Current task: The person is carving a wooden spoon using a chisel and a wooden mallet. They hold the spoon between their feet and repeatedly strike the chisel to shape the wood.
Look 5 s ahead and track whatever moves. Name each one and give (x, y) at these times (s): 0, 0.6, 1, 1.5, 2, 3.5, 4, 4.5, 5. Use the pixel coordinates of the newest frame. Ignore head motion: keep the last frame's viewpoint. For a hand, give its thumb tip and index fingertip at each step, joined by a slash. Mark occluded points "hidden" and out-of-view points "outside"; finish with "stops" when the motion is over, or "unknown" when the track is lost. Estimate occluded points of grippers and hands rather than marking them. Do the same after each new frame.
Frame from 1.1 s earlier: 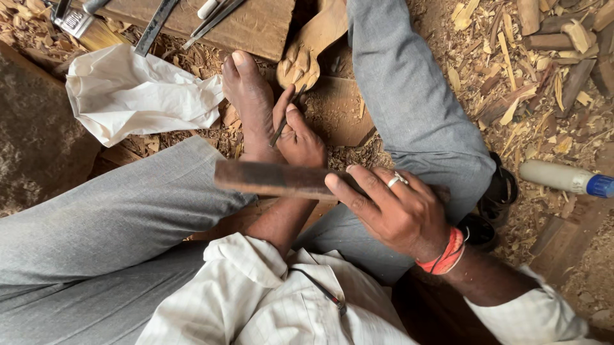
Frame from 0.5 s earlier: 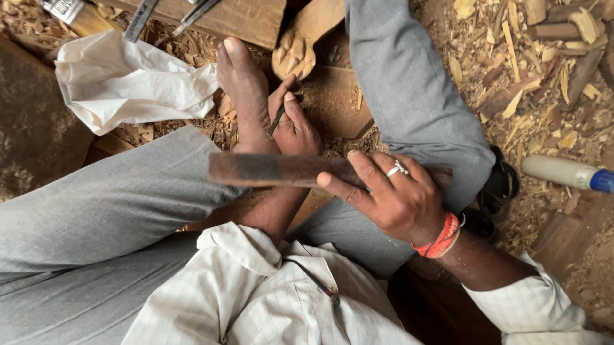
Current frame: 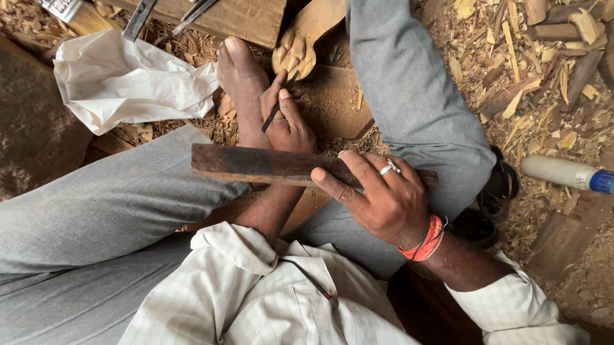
dark wooden bar mallet: (312, 170) (310, 164) (311, 159) (312, 160) (315, 142) (351, 211) (349, 172) (352, 146) (347, 145)
thin metal chisel: (274, 110) (274, 109) (274, 106) (273, 105) (276, 101) (294, 109) (291, 112) (289, 109) (284, 111)
left hand: (281, 93)/(283, 72) (281, 91)/(281, 72) (283, 90)/(284, 70) (282, 87)/(288, 72) (284, 87)/(287, 70) (287, 106)/(300, 95) (291, 111)/(299, 101) (293, 108)/(296, 102) (287, 113)/(292, 105)
right hand: (343, 178)/(313, 171) (340, 177)/(309, 164) (344, 175)/(311, 164) (339, 170)/(312, 162) (346, 166)/(314, 143) (384, 204)/(387, 177) (364, 161)/(372, 144) (366, 150)/(377, 130) (367, 148)/(372, 132)

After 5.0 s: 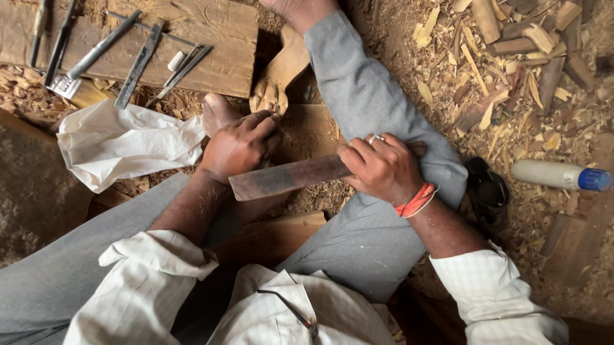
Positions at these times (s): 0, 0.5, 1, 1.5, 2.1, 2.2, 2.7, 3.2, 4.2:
dark wooden bar mallet: (326, 169) (321, 182) (321, 169) (317, 170) (331, 197) (335, 180) (388, 95) (433, 81) (396, 91)
thin metal chisel: (270, 144) (260, 161) (276, 154) (260, 133) (282, 149) (284, 149) (237, 38) (11, 25) hidden
left hand: (272, 145)/(276, 138) (268, 141)/(279, 129) (279, 141)/(282, 134) (269, 120)/(277, 103) (278, 141)/(285, 130) (279, 137)/(285, 128) (257, 56)/(236, 41) (23, 54)/(11, 44) (209, 68)/(212, 66)
right hand: (347, 170)/(346, 155) (344, 176)/(342, 154) (344, 168)/(346, 152) (336, 161)/(344, 146) (335, 171)/(354, 164) (340, 155)/(359, 157) (380, 115)/(409, 119) (411, 99)/(414, 96) (375, 109)/(391, 65)

